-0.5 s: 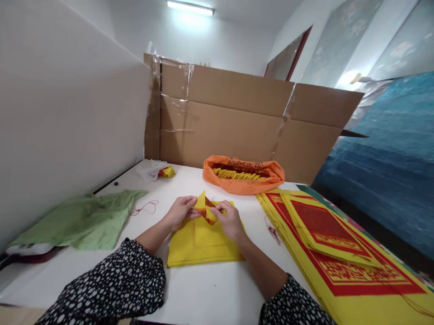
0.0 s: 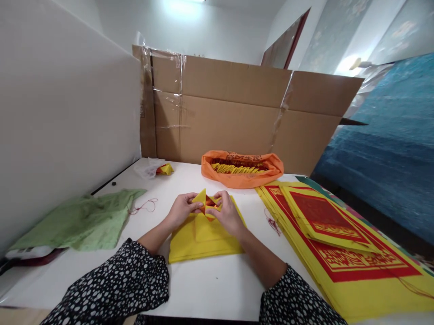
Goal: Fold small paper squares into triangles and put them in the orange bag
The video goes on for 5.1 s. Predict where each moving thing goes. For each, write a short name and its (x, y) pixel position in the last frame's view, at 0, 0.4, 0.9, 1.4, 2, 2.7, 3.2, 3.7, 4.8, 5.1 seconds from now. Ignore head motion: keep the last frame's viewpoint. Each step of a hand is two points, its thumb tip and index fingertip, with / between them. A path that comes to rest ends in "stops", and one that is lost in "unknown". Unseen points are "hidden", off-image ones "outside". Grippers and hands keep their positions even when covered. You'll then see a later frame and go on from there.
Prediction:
yellow paper square with orange-red foil center: (204, 202) (208, 219) (202, 202) (201, 201) (204, 198) (213, 167) hidden hidden hidden hidden
yellow paper square with orange-red foil center: (205, 233) (205, 233) (205, 233) (205, 233) (205, 233) (205, 233) (205, 233) (205, 233) (227, 224) (224, 222)
left hand: (207, 205)/(206, 199) (207, 209)/(211, 200) (201, 197)/(199, 188) (193, 191)/(200, 192) (205, 200)/(200, 189) (199, 214)/(204, 206) (199, 216)/(205, 207) (212, 240)/(215, 221) (208, 238)/(204, 241) (207, 228)/(214, 222)
right hand: (209, 209)/(212, 200) (216, 205)/(207, 206) (201, 213)/(204, 208) (202, 209)/(205, 212) (205, 208)/(205, 199) (211, 164)/(209, 164) unknown

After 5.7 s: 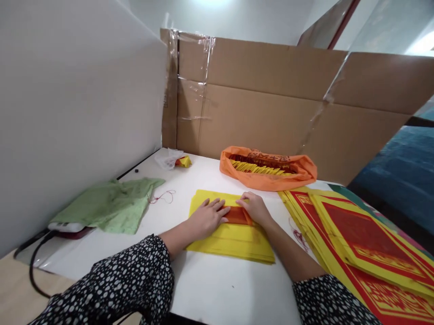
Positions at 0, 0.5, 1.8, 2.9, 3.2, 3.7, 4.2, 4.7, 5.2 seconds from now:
left hand: (228, 219)/(230, 209) (229, 219)/(230, 207) (229, 220)/(230, 204) (211, 230)/(215, 229) (201, 212)/(205, 210) (205, 206)/(206, 204) (204, 207)/(208, 212) (209, 237)/(216, 220) (217, 230)/(212, 219)
right hand: (239, 199)/(242, 204) (239, 197)/(243, 203) (222, 236)/(225, 211) (224, 229)/(216, 224) (225, 221)/(225, 224) (228, 216)/(219, 210) (228, 217)/(218, 212) (229, 232)/(216, 221) (233, 251)/(230, 229)

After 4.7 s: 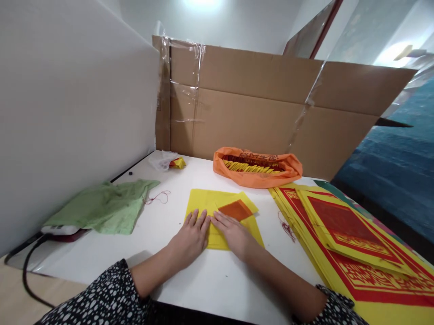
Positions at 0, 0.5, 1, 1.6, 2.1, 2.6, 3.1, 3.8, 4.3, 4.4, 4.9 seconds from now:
yellow paper square with orange-red foil center: (227, 211) (227, 213) (240, 213) (224, 212) (224, 210) (225, 210) (226, 212) (231, 216) (233, 209) (233, 205) (229, 209)
left hand: (204, 234)/(210, 218) (211, 227)/(207, 217) (222, 222)/(230, 216) (208, 223)/(215, 221) (201, 206)/(206, 200) (202, 205)/(207, 209) (203, 205)/(208, 210) (221, 241)/(223, 223) (227, 220)/(232, 198) (224, 208)/(231, 196) (223, 208)/(225, 208)
right hand: (223, 228)/(210, 218) (226, 245)/(224, 225) (235, 217)/(231, 215) (234, 214)/(231, 201) (220, 214)/(223, 215) (224, 215)/(218, 211) (223, 215)/(217, 213) (242, 230)/(238, 232) (239, 210)/(239, 202) (242, 204)/(241, 202) (237, 206)/(232, 205)

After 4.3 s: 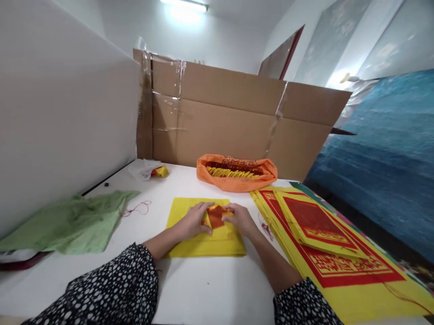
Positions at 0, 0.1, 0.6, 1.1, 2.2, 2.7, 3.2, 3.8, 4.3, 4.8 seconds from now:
yellow paper square with orange-red foil center: (216, 218) (216, 213) (211, 218) (209, 220) (207, 220) (209, 220) (207, 218) (201, 231) (201, 226) (204, 226)
left hand: (210, 229)/(214, 207) (207, 217)/(213, 204) (206, 218)/(208, 217) (202, 218)/(209, 215) (200, 222)/(207, 214) (214, 214)/(213, 211) (204, 210)/(203, 213) (198, 231)/(210, 220) (198, 231)/(202, 229) (202, 226)/(193, 225)
right hand: (222, 217)/(222, 210) (224, 212)/(223, 210) (219, 214)/(214, 213) (216, 223)/(212, 215) (207, 246)/(205, 219) (209, 249)/(204, 221) (219, 226)/(207, 218) (205, 248)/(195, 248) (204, 231)/(204, 228) (194, 262)/(197, 236)

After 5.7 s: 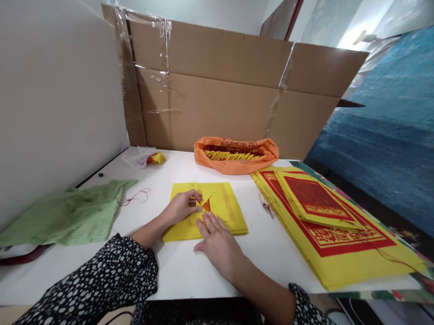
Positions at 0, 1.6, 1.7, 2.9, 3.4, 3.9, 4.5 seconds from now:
yellow paper square with orange-red foil center: (205, 207) (201, 207) (201, 207) (196, 214) (196, 210) (197, 211) (198, 206)
left hand: (203, 209)/(198, 204) (200, 212)/(196, 185) (200, 210)/(194, 182) (194, 224)/(208, 199) (198, 210)/(188, 211) (197, 213)/(189, 213) (193, 212)/(198, 190)
right hand: (193, 246)/(196, 221) (197, 199)/(199, 189) unknown

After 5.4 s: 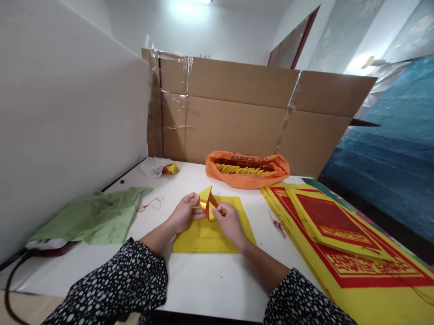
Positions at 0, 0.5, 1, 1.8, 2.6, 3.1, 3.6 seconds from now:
left hand: (205, 196)/(199, 202) (206, 206)/(213, 202) (202, 196)/(203, 188) (213, 212)/(211, 196) (202, 212)/(207, 204) (211, 161)/(213, 161) (210, 162)/(210, 162)
right hand: (213, 209)/(219, 218) (213, 207)/(220, 199) (211, 217)/(210, 210) (209, 216)/(210, 207) unknown

